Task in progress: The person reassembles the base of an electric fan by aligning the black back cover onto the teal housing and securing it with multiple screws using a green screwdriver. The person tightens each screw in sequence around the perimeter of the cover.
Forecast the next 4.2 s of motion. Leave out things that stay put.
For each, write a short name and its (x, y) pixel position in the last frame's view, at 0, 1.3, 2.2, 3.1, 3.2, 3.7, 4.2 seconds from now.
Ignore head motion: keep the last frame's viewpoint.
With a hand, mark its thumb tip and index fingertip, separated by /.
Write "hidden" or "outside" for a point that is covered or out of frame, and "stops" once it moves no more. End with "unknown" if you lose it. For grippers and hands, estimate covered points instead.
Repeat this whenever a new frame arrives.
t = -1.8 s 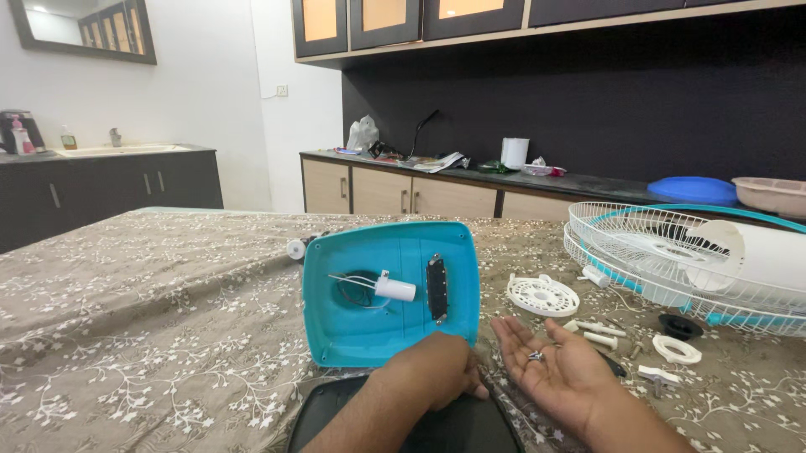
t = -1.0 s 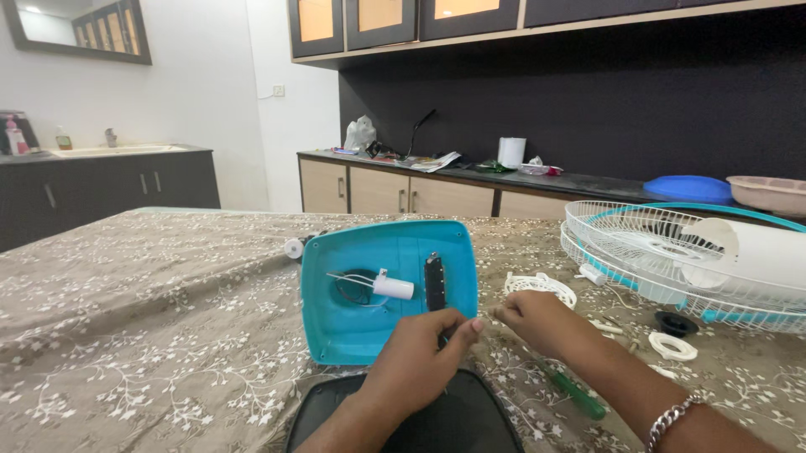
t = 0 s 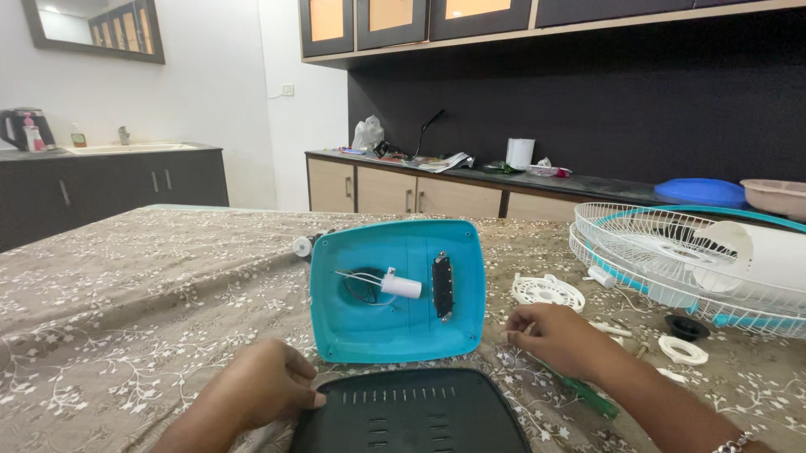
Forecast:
black fan base cover: (409, 418) (439, 282) (404, 290) (414, 293) (414, 291) (406, 296) (406, 286)
teal fan base housing: (398, 291) (398, 291) hidden (328, 268) (327, 263) (396, 223) hidden
left hand: (320, 402)/(309, 381) (327, 290)/(327, 261) (319, 294)/(312, 279) (331, 292)/(330, 287) (331, 291)/(330, 277) (327, 282)/(320, 245) (326, 272)/(324, 238)
right hand: (509, 338)/(511, 336) (532, 291)/(529, 270) (493, 287)/(493, 283) (492, 257)/(475, 268) (493, 256)/(487, 255) (485, 254)/(487, 234) (481, 249)/(486, 230)

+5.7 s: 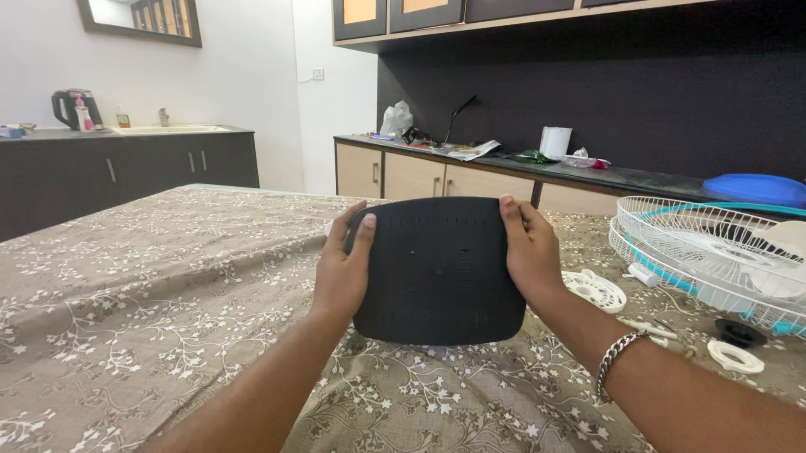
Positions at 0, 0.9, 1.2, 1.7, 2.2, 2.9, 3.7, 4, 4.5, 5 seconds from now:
black fan base cover: (437, 271) (439, 270) (435, 266) (420, 256) (419, 258) (425, 278) (429, 281) (436, 281) stops
left hand: (371, 218)/(363, 202) (392, 263)/(350, 270) (409, 288)/(364, 278) (375, 270)/(354, 271) (357, 262)/(337, 265) (345, 245)/(341, 238) (446, 209)/(441, 174) (506, 234)/(476, 210) (504, 236)/(473, 219) (503, 233)/(485, 207)
right hand: (507, 199)/(492, 214) (519, 245)/(505, 270) (520, 253)/(495, 273) (474, 314)/(483, 296) (478, 318)/(484, 301) (489, 304)/(488, 279) (493, 302)/(508, 275) (494, 301)/(502, 277) (562, 316)/(562, 319) (551, 295)/(548, 304)

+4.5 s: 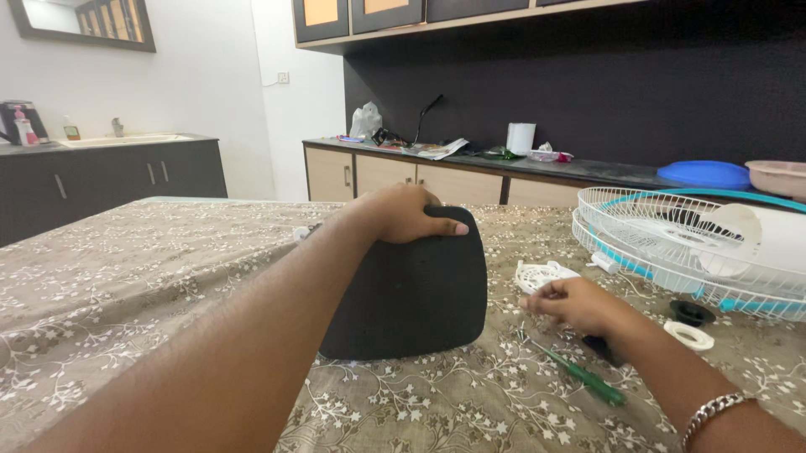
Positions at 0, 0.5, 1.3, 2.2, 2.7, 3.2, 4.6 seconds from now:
green screwdriver: (582, 374) (582, 374) (582, 374) (582, 374) (568, 371) (581, 252) (512, 212)
small silver screw: hidden (512, 304) (469, 225) stops
left hand: (463, 233)/(435, 217) (462, 230)/(446, 205) (451, 227)/(463, 201) (453, 230)/(472, 208) (465, 245)/(470, 215) (466, 227)/(472, 215) (468, 231)/(464, 206)
right hand: (527, 306)/(528, 309) (515, 287)/(513, 295) (481, 219)/(472, 222) (493, 211)/(503, 230) (565, 379)/(583, 364) (571, 255)/(578, 264) (503, 211)/(517, 198)

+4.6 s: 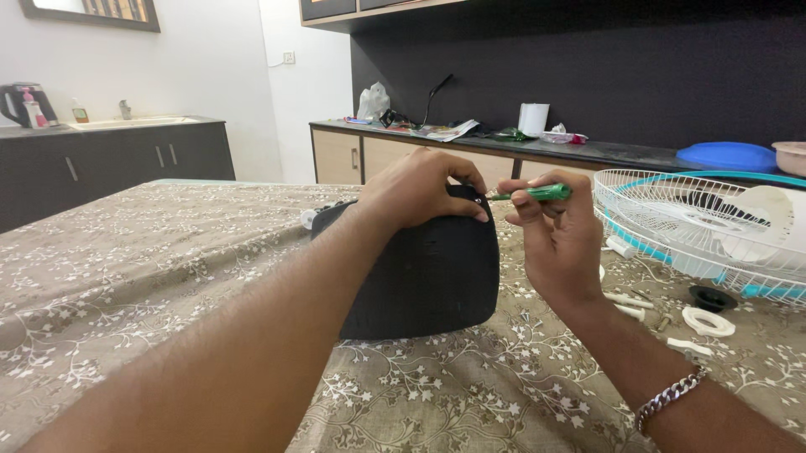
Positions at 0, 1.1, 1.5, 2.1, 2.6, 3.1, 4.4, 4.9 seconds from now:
green screwdriver: (535, 194) (526, 200) (520, 202) (497, 204) stops
right hand: (520, 196)/(535, 183) (510, 203)/(522, 188) (504, 209)/(521, 190) (489, 209)/(493, 186) (488, 213)/(489, 176) (495, 215)/(492, 178) (501, 210)/(507, 169) (492, 211)/(496, 170)

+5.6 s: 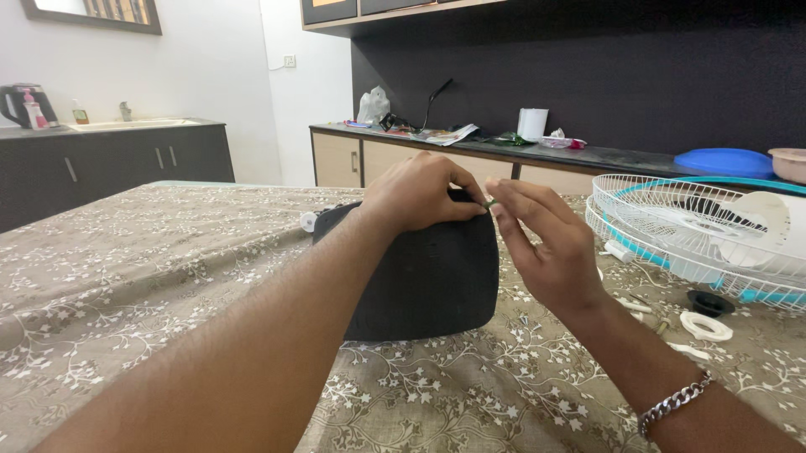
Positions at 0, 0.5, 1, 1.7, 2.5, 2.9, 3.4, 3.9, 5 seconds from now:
green screwdriver: (494, 201) (493, 205) (497, 206) (503, 209) (512, 206) (506, 205) (515, 202) (514, 199) (551, 294)
right hand: (495, 216)/(490, 186) (494, 221)/(489, 189) (503, 221)/(496, 178) (499, 217)/(498, 192) (488, 215)/(503, 177) (495, 212)/(494, 180) (499, 212)/(501, 179) (500, 205)/(506, 188) (538, 332)/(542, 328)

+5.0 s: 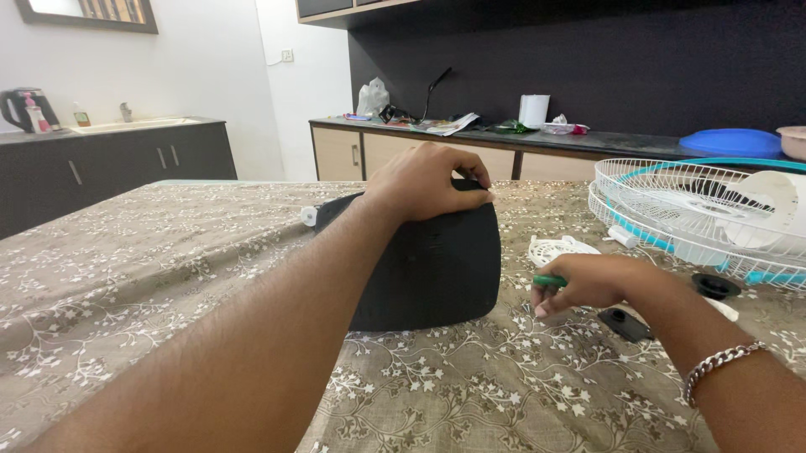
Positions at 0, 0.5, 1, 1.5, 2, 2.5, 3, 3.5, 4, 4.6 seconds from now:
black fan base cover: (421, 259) (418, 259) (405, 259) (411, 254) (413, 233) (396, 219) stops
green screwdriver: (550, 281) (548, 298) (517, 278) (523, 229) (518, 281) (505, 263) (530, 275) (517, 274) (513, 281) (509, 284)
small silver screw: hidden hidden hidden (497, 240) (495, 252) (492, 263) (489, 275) (481, 274) stops
left hand: (489, 203)/(483, 183) (503, 190)/(483, 185) (356, 114)/(303, 99) (360, 278)/(351, 284) (349, 233)/(345, 247) (443, 258)/(426, 254) (442, 254)/(443, 250) (444, 258)/(448, 256) stops
right hand: (538, 318)/(542, 314) (539, 317)/(547, 312) (512, 298)/(517, 305) (505, 242)/(509, 247) (478, 264)/(489, 288) (476, 244)/(476, 268) (502, 272)/(492, 276) (488, 275)/(481, 278) (484, 276)/(482, 261) (474, 281)/(474, 260)

